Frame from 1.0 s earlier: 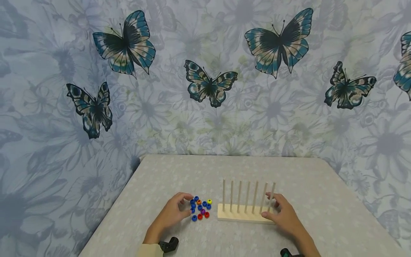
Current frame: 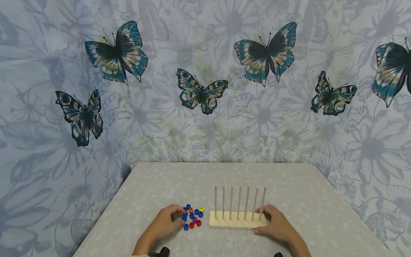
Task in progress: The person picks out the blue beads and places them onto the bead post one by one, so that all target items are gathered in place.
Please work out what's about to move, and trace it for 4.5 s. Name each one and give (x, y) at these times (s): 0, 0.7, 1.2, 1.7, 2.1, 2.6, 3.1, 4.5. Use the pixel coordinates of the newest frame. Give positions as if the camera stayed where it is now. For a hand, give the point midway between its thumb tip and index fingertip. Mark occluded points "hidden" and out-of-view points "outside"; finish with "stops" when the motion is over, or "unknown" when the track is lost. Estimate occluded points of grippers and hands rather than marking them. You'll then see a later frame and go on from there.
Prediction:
blue bead: (184, 218) (185, 217) (184, 217) (182, 212) (181, 201) (191, 186) (205, 176) (216, 183)
left hand: (180, 217) (181, 218) (181, 217) (180, 212) (178, 200) (187, 186) (201, 177) (213, 185)

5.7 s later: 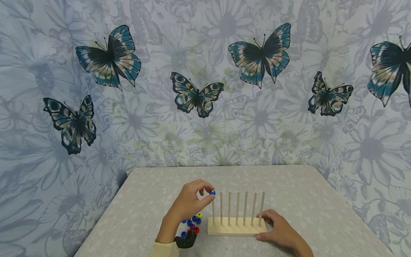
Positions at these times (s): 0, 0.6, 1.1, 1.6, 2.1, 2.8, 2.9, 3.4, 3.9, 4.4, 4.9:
blue bead: (213, 193) (213, 192) (213, 224) stops
left hand: (209, 194) (206, 192) (199, 186) (187, 185) (176, 188) (171, 196) (171, 197) (172, 202) (172, 206) (175, 210) (175, 213)

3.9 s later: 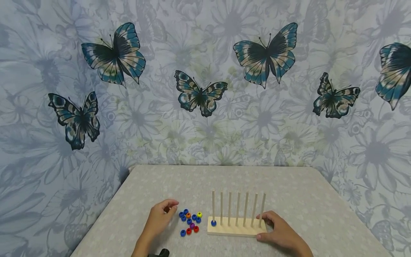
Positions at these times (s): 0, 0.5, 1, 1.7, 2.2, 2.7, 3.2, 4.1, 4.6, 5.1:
left hand: (173, 204) (175, 209) (176, 211) (178, 213) (178, 214) (178, 214) (179, 214) (177, 211) (176, 207) (176, 205)

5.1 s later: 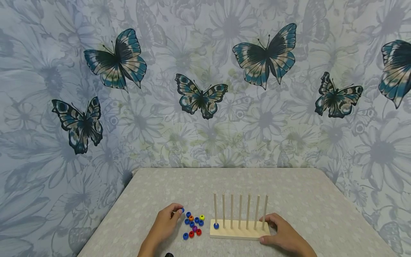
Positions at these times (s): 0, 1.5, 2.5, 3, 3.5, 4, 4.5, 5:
blue bead: (182, 210) (189, 193) (205, 182) (209, 184) (212, 188) (214, 189) stops
left hand: (178, 207) (185, 193) (201, 182) (205, 184) (209, 187) (210, 189) stops

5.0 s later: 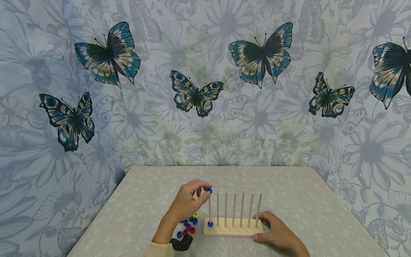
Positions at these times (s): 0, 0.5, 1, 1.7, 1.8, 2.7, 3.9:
blue bead: (209, 191) (210, 191) (210, 192) (210, 221) stops
left hand: (207, 191) (207, 192) (207, 192) (205, 191) (204, 191) (189, 194) (178, 201)

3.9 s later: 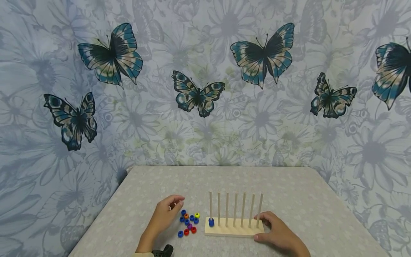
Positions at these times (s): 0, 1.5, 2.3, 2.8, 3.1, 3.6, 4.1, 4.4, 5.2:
blue bead: (184, 212) (184, 212) (184, 212) (184, 212) (183, 212) (183, 212) (182, 210) (181, 208) (181, 198)
left hand: (179, 200) (179, 209) (180, 211) (180, 211) (179, 210) (178, 210) (177, 209) (177, 207) (177, 197)

